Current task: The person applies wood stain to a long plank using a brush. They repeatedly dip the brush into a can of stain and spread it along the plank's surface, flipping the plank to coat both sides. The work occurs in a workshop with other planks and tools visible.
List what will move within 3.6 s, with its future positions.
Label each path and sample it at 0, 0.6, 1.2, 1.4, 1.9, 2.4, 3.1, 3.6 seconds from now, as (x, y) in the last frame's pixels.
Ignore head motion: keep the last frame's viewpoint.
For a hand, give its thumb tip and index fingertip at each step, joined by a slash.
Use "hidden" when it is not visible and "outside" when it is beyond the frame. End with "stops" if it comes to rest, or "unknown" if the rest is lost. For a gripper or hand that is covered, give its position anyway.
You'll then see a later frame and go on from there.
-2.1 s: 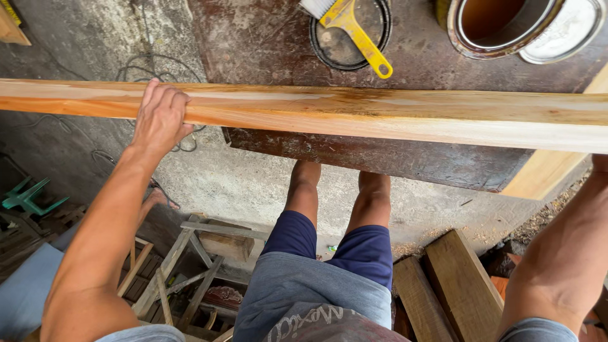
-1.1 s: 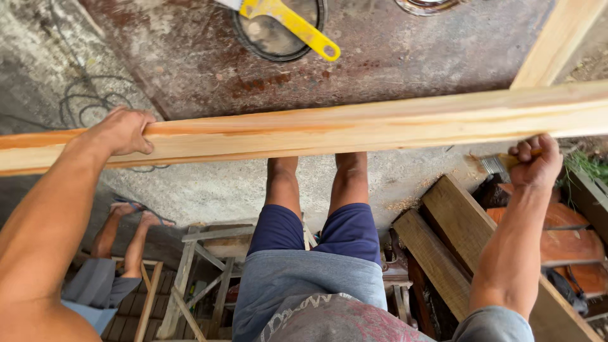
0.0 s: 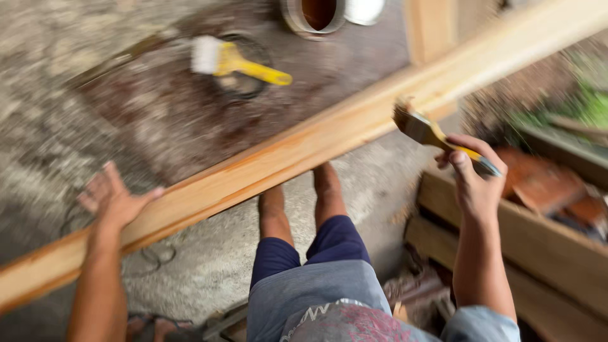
long pale wooden plank: (333, 131) (309, 153) (313, 149) (311, 150) (328, 135) (375, 99) (411, 65) (423, 65)
stain brush with yellow and black handle: (437, 137) (331, 36) (316, 21) (331, 31) (368, 56) (511, 86) (524, 56) (538, 48)
left hand: (162, 193)/(108, 163) (291, 194)/(289, 171) (292, 188)/(288, 167) (289, 186)/(285, 165) (282, 194)/(273, 165) (351, 135)/(339, 134) (395, 75)/(391, 78) (395, 74)/(390, 78)
right hand: (454, 145)/(446, 133) (344, 31)/(341, 33) (320, 12)/(319, 14) unknown

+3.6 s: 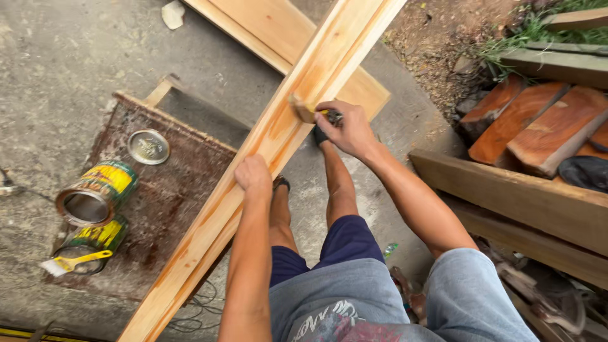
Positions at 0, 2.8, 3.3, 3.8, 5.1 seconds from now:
long pale wooden plank: (283, 125) (294, 122) (292, 117) (297, 124) (254, 241)
stain brush with yellow and black handle: (315, 113) hidden hidden hidden (111, 266)
left hand: (255, 160)/(257, 162) (264, 176)/(257, 181) (262, 176)/(257, 182) (265, 172)/(263, 176) (261, 239)/(257, 236)

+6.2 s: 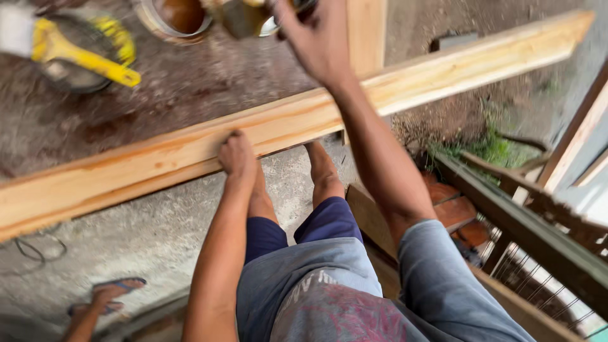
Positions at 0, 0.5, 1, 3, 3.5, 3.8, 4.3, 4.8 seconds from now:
long pale wooden plank: (275, 126) (290, 98) (335, 78) (345, 64) (335, 70) (335, 71) (339, 72) (337, 76)
stain brush with yellow and black handle: (258, 13) (451, 99) (446, 85) (515, 54) (531, 64) stops
left hand: (247, 144)/(240, 139) (243, 124)/(231, 123) (307, 105)/(295, 104) (318, 86)/(308, 84) (305, 95)/(295, 94) (306, 99)/(294, 95) (311, 100)/(301, 98) (309, 102)/(299, 101)
right hand: (284, 10)/(284, 17) (453, 107)/(451, 102) (446, 92)/(450, 87) (517, 58)/(520, 58) (531, 66)/(524, 71) (548, 71)/(546, 69) (545, 62)/(542, 59) (531, 67)/(529, 65)

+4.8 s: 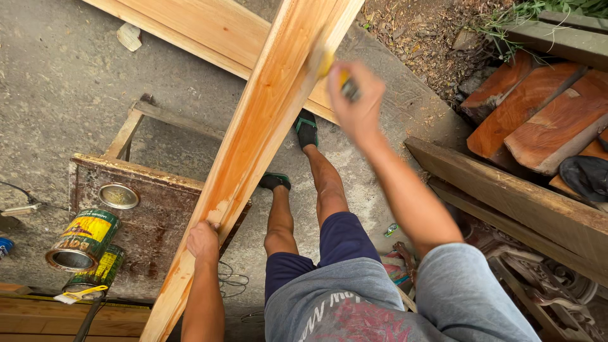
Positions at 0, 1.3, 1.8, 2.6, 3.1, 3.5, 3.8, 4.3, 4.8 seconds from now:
long pale wooden plank: (242, 161) (249, 156) (253, 157) (249, 167) (243, 219) (225, 263) (235, 253) (231, 256) (233, 243)
stain brush with yellow and black handle: (330, 68) (329, 57) (329, 63) (329, 72) (233, 269) (144, 302) (109, 294) hidden hidden
left hand: (216, 225)/(210, 229) (220, 213)/(216, 215) (224, 213)/(222, 217) (230, 208)/(227, 210) (243, 229)/(247, 228) (218, 284)/(213, 283) (220, 281)/(220, 284) (221, 276)/(222, 278) (216, 273)/(216, 275)
right hand: (339, 62)/(336, 59) (343, 39)/(342, 38) unknown

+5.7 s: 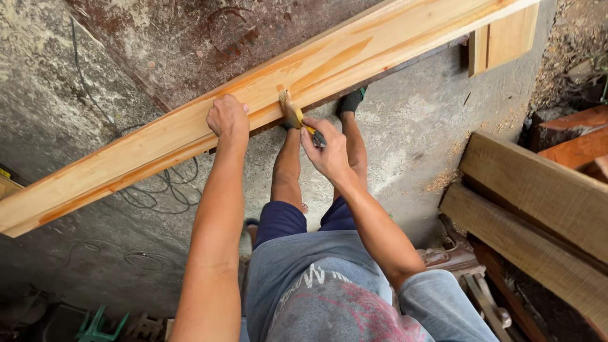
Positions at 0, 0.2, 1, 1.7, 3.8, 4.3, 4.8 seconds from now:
long pale wooden plank: (304, 76) (300, 81) (304, 66) (304, 60) (332, 46) (327, 47) (323, 59)
stain brush with yellow and black handle: (297, 118) (396, 79) (317, 88) hidden (520, 33) hidden hidden
left hand: (244, 107)/(236, 110) (236, 100)/(237, 103) (251, 102)/(235, 98) (247, 98)/(232, 98) (247, 96)/(235, 95) (247, 102)/(235, 103) (249, 106)/(238, 105)
right hand: (311, 130)/(313, 119) (394, 89)/(395, 81) (323, 95)/(327, 87) unknown

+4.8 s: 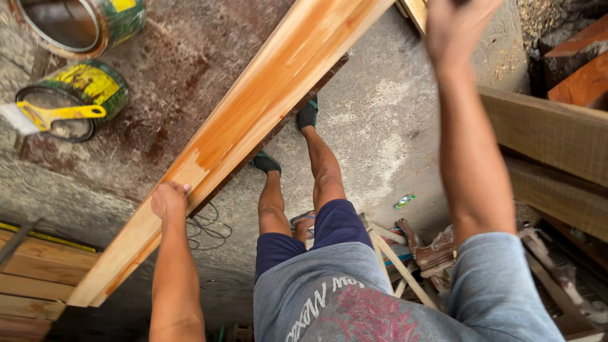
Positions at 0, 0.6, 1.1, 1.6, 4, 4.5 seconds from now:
long pale wooden plank: (242, 112) (246, 113) (240, 124) (231, 136) (215, 146) (194, 171)
stain brush with yellow and black handle: hidden (277, 112) (245, 147) (231, 165) hidden (203, 191)
left hand: (188, 186)/(180, 189) (192, 181)/(184, 184) (196, 179)/(186, 183) (195, 179)/(188, 184) (176, 180)/(184, 178) (191, 200)/(190, 200)
right hand: (410, 1)/(410, 2) (293, 107)/(294, 104) (251, 158)/(251, 152) (235, 176)/(233, 170) unknown

